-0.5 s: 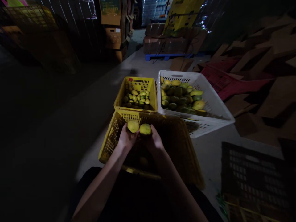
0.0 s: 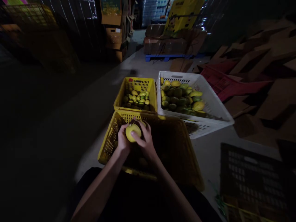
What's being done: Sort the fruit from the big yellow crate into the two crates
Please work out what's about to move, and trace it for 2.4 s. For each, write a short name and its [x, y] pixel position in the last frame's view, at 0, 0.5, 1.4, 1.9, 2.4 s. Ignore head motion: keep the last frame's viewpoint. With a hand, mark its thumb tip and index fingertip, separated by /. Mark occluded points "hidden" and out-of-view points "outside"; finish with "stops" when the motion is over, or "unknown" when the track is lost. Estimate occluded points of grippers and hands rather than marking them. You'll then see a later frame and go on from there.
yellow mango: [133, 133] [134, 135] [153, 123] [155, 125] [151, 129]
yellow-green mango: [138, 125] [138, 124] [138, 123] [136, 123] [135, 130]
right hand: [133, 132]/[136, 122] [126, 142]/[133, 126] [146, 129]/[156, 116] [156, 124]/[155, 116] [154, 120]/[147, 124]

